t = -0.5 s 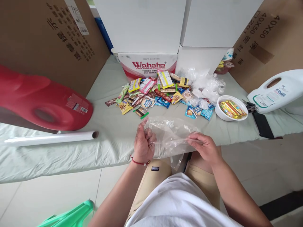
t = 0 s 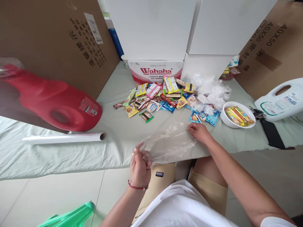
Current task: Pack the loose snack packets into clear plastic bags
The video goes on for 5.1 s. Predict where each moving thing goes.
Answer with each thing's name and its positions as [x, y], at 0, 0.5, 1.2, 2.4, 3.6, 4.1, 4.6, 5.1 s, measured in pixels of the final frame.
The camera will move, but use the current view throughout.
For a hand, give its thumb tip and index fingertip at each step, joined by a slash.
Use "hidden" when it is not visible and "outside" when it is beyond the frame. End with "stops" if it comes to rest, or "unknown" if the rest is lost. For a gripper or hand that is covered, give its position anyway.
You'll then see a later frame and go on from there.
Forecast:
clear plastic wrap sheet: [169, 143] [171, 145] [165, 152] [178, 122] [182, 132] [182, 131] [176, 131] [180, 139]
left hand: [138, 144]/[143, 143] [141, 144]/[146, 142] [148, 155]/[141, 159] [158, 112]/[157, 117] [168, 129]/[162, 131] [169, 127]/[165, 131] [157, 125]/[153, 130] [160, 131]/[155, 134]
right hand: [187, 129]/[188, 131] [184, 129]/[181, 121] [186, 148]/[191, 151] [179, 142]/[176, 128] [177, 140]/[175, 133] [176, 142]/[174, 134] [180, 149]/[173, 146] [162, 132]/[160, 126]

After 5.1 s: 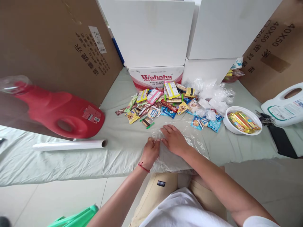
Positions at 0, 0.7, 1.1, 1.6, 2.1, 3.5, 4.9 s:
clear plastic wrap sheet: [180, 149] [178, 145] [171, 148] [175, 149] stops
small yellow snack packet: [183, 108] [183, 108] [183, 108] [178, 110] [195, 123] [174, 141] [174, 141]
small yellow snack packet: [133, 117] [133, 117] [133, 117] [133, 117] [133, 117] [147, 115] [173, 141]
left hand: [161, 138]/[156, 141] [153, 146]/[156, 145] [163, 133]/[162, 125] [167, 136]/[161, 125] [163, 135]/[161, 125] [163, 135]/[162, 126] [160, 133]/[159, 124]
right hand: [163, 138]/[162, 132] [157, 138]/[156, 129] [177, 139]/[176, 130] [184, 111]/[177, 107] [192, 125]/[192, 115] [152, 122]/[150, 113] [172, 126]/[171, 118]

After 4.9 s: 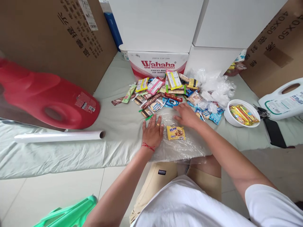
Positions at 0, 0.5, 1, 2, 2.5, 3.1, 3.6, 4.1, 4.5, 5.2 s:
clear plastic wrap sheet: [181, 142] [177, 138] [170, 144] [180, 146] [177, 139] [175, 135] [170, 135] [184, 134] [188, 133] [184, 132]
small yellow snack packet: [177, 134] [177, 134] [175, 134] [180, 134] [175, 134] [175, 133] [170, 133] [183, 133] [182, 132] [178, 130]
small yellow snack packet: [176, 132] [176, 132] [174, 133] [180, 133] [176, 133] [174, 132] [170, 132] [182, 132] [181, 131] [178, 130]
left hand: [162, 125]/[161, 116] [155, 130]/[150, 113] [148, 131]/[153, 122] [173, 141]/[182, 141] [172, 131]/[175, 131] [160, 132]/[158, 133] [160, 130]/[156, 131] [176, 133]/[180, 129] [175, 135]/[181, 129] [177, 138]/[182, 130]
right hand: [174, 118]/[173, 110] [176, 119]/[173, 119] [179, 143]/[170, 141] [185, 157]/[180, 156] [181, 128]/[179, 129] [184, 126]/[183, 122] [176, 137]/[169, 134] [191, 126]/[186, 124] [198, 128]/[195, 128] [189, 126]/[192, 130]

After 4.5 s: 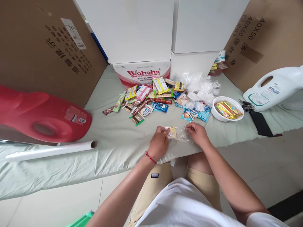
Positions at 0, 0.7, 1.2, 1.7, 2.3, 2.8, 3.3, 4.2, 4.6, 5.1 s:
clear plastic wrap sheet: [176, 134] [173, 133] [161, 134] [164, 131] [162, 130] [169, 131] [240, 106] [230, 109] [226, 110] [226, 110]
small yellow snack packet: [172, 133] [169, 132] [162, 134] [162, 132] [161, 130] [169, 133] [240, 109] hidden hidden hidden
small yellow snack packet: [171, 132] [168, 132] [161, 134] [165, 129] [161, 130] [169, 130] [240, 105] [230, 108] [226, 110] [226, 110]
clear plastic wrap sheet: [200, 107] [200, 107] [200, 107] [200, 107] [200, 107] [200, 107] [200, 107] [200, 107] [200, 106] [177, 142]
left hand: [165, 136]/[171, 130] [168, 140]/[173, 131] [152, 136]/[157, 129] [162, 126]/[163, 130] [157, 125]/[158, 127] [172, 134]/[170, 129] unknown
right hand: [187, 128]/[185, 128] [177, 126]/[181, 130] [159, 139]/[161, 129] [165, 137]/[158, 131] [166, 134]/[160, 126] [171, 134]/[169, 131] [240, 105]/[244, 102] [216, 102]/[217, 101] [202, 107]/[202, 106] [176, 142]/[177, 143]

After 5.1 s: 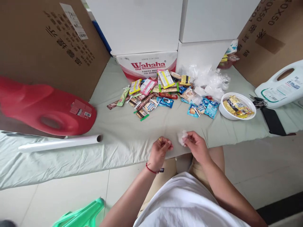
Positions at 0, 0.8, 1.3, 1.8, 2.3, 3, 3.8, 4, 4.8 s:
left hand: [173, 140]/[170, 145] [168, 137]/[165, 138] [168, 137]/[162, 137] [178, 137]/[175, 139] [180, 140]/[177, 142] [168, 134]/[164, 137] [171, 133]/[169, 136] [173, 137]/[173, 137] [180, 144]/[180, 144]
right hand: [182, 138]/[182, 139] [193, 140]/[191, 140] [187, 139]/[188, 141] [186, 147]/[182, 149] [185, 149]/[182, 150] [191, 136]/[191, 138] [195, 136]/[194, 135] [190, 135]/[189, 138] [181, 139]/[183, 143]

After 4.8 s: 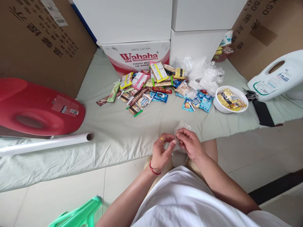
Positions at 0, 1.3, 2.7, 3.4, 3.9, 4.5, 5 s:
clear plastic wrap sheet: [181, 132] [182, 129] [167, 127] [160, 132] [160, 138] [168, 136] [168, 132]
left hand: [174, 139]/[175, 139] [173, 136]/[174, 139] [148, 112]/[149, 113] [137, 128]/[136, 130] [143, 129]/[145, 133] [146, 126]/[146, 130] [142, 124]/[143, 127]
right hand: [175, 134]/[178, 137] [175, 140]/[173, 138] [166, 142]/[163, 133] [163, 126]/[165, 129] [170, 124]/[172, 125] [182, 125]/[183, 116] [180, 111]/[183, 112]

